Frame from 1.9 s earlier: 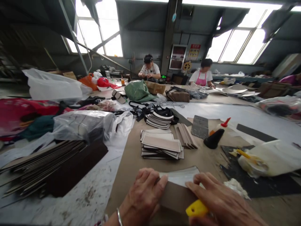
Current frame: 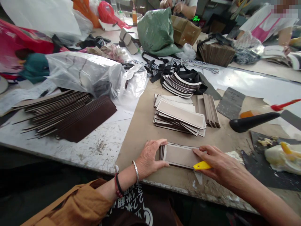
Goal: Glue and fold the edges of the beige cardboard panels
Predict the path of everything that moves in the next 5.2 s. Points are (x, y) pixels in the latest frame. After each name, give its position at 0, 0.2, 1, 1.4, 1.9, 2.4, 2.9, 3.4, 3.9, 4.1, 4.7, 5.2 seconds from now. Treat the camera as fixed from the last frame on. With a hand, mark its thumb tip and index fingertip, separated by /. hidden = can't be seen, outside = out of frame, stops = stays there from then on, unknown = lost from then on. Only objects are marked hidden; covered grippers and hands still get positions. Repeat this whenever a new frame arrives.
yellow-handled glue brush: (205, 166) (204, 166) (201, 166) (199, 167) (197, 167) (196, 166) (197, 165) (212, 166) (209, 166) (218, 168) (204, 184) (235, 179)
beige cardboard insert: (182, 156) (183, 156) (182, 156) (181, 156) (181, 155) (181, 155) (182, 156) (189, 156) (188, 156) (190, 156) (189, 154) (192, 155)
dark-edged pale panel: (182, 155) (183, 155) (182, 156) (182, 156) (181, 155) (181, 155) (182, 156) (188, 156) (188, 156) (190, 156) (190, 154) (193, 155)
left hand: (168, 165)/(167, 142) (169, 165)/(167, 142) (169, 165)/(166, 142) (168, 165)/(166, 143) (168, 165)/(165, 141) (169, 166)/(166, 138) (177, 172)/(181, 161) (176, 170)/(182, 161) (183, 179)/(187, 159) (184, 181)/(188, 159) (187, 184)/(191, 159) (188, 182)/(192, 158)
right hand: (199, 165)/(193, 152) (200, 163)/(192, 152) (201, 163)/(192, 151) (202, 162)/(192, 151) (202, 157)/(191, 150) (202, 158)/(192, 152) (198, 163)/(193, 152) (210, 164)/(202, 152) (210, 164)/(203, 153) (212, 166)/(211, 149) (209, 173)/(200, 159) (234, 175)/(224, 165)

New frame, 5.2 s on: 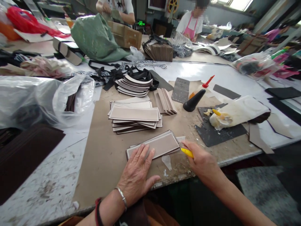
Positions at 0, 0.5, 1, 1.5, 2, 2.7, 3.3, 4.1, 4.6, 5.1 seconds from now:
yellow-handled glue brush: (188, 153) (182, 144) (205, 137) (176, 134) (166, 137) (180, 129) (201, 131) hidden hidden (220, 140)
beige cardboard insert: (155, 148) (154, 147) (153, 154) (143, 170) (139, 172) (134, 160) (138, 110) (135, 113) stops
dark-edged pale panel: (155, 148) (154, 147) (153, 154) (143, 170) (139, 172) (134, 160) (138, 110) (135, 113) stops
dark-edged pale panel: hidden hidden hidden hidden hidden (154, 148) (154, 148) hidden hidden (160, 143)
left hand: (158, 175)/(155, 151) (157, 176)/(153, 151) (150, 149)/(148, 136) (145, 154)/(148, 156) (145, 153)/(150, 152) (141, 141)/(145, 143) (151, 105)/(148, 101) unknown
right hand: (187, 149)/(180, 145) (178, 143)/(182, 148) (181, 137)/(183, 142) (151, 138)/(156, 143) (143, 139)/(152, 144) (163, 127)/(166, 140) (188, 126)/(185, 137) unknown

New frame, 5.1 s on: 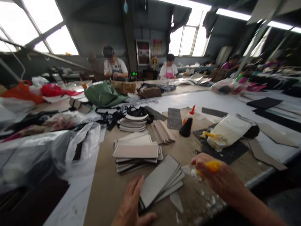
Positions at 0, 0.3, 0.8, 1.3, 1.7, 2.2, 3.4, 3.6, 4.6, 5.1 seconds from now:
yellow-handled glue brush: (209, 167) (201, 176) (168, 185) (184, 174) (176, 180) (172, 188) (167, 190) (166, 194) (164, 217) (163, 184)
dark-edged pale panel: (159, 180) (153, 182) (148, 181) (149, 183) (150, 185) (150, 185) (155, 182) (156, 181) (158, 183) (160, 181)
left hand: (150, 212)/(142, 179) (144, 207)/(140, 183) (144, 207)/(138, 184) (142, 207)/(139, 186) (141, 207)/(139, 185) (141, 206)/(139, 186) (143, 209)/(136, 183) (143, 209)/(137, 184) stops
right hand: (197, 163)/(194, 170) (187, 169)/(186, 170) (157, 186)/(158, 185) (175, 173)/(177, 171) (174, 179)/(170, 173) (171, 185)/(167, 180) (156, 191)/(155, 189) (159, 193)/(158, 191) (163, 214)/(154, 212) (158, 183)/(157, 183)

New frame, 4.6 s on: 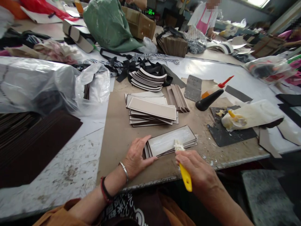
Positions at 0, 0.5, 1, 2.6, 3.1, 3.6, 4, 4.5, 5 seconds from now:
yellow-handled glue brush: (183, 166) (183, 143) (220, 142) (192, 101) (191, 100) (213, 114) (201, 197) (196, 188) (202, 177)
dark-edged pale panel: (171, 141) (172, 140) (171, 142) (176, 145) stops
beige cardboard insert: hidden hidden hidden (184, 98) (185, 97) (195, 101) (177, 172) (187, 188) (188, 175)
right hand: (181, 164)/(173, 161) (177, 141)/(175, 141) (212, 139)/(208, 137) (187, 102)/(188, 109) (192, 101)/(192, 105) (213, 114)/(208, 118) (206, 184)/(191, 173) (196, 195)/(187, 180) (206, 185)/(199, 175)

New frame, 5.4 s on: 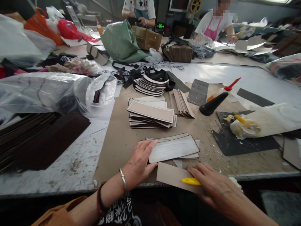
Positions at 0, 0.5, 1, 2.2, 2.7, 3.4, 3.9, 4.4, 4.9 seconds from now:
yellow-handled glue brush: (193, 181) (173, 167) (200, 169) (186, 171) (181, 171) (175, 170) (171, 170) (169, 169) (169, 167)
dark-edged pale panel: (173, 149) (145, 138) (130, 159) (153, 165) (155, 163) (158, 162) stops
beige cardboard insert: (179, 178) (159, 161) (185, 162) (170, 163) (166, 163) (160, 163) (156, 164) (155, 163) (153, 162)
left hand: (154, 160)/(158, 141) (129, 145)/(129, 126) (106, 170)/(107, 146) (132, 172)/(139, 151) unknown
right hand: (204, 189)/(187, 173) (176, 175)/(169, 158) (205, 175)/(195, 159) (185, 176)/(181, 156) unknown

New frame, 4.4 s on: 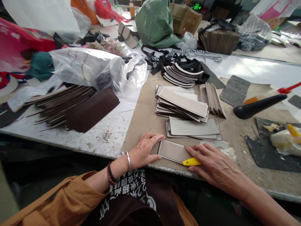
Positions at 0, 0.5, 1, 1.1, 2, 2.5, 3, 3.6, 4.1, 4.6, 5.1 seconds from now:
yellow-handled glue brush: (194, 162) (194, 160) (197, 160) (196, 160) (217, 168) (216, 173) (216, 172) (216, 174) (215, 174) (215, 174) (224, 177)
dark-edged pale panel: (177, 153) (177, 152) (179, 153) (179, 153) (185, 155) stops
beige cardboard insert: (178, 153) (177, 152) (179, 153) (179, 153) (185, 155) stops
left hand: (159, 157)/(164, 138) (160, 157)/(167, 147) (161, 158)/(167, 151) (161, 158)/(167, 151) (160, 156)/(168, 151) (160, 156)/(169, 151) (160, 157)/(169, 151) (160, 157)/(168, 152) (159, 156)/(168, 152) (159, 156)/(168, 152) (174, 180)/(184, 161)
right hand: (192, 164)/(186, 148) (191, 165)/(185, 149) (191, 163)/(185, 148) (191, 163)/(185, 148) (210, 170)/(207, 153) (218, 171)/(206, 153) (221, 172)/(206, 153) (220, 172)/(207, 153) (216, 172)/(207, 154) (214, 172)/(207, 155) (225, 174)/(214, 154)

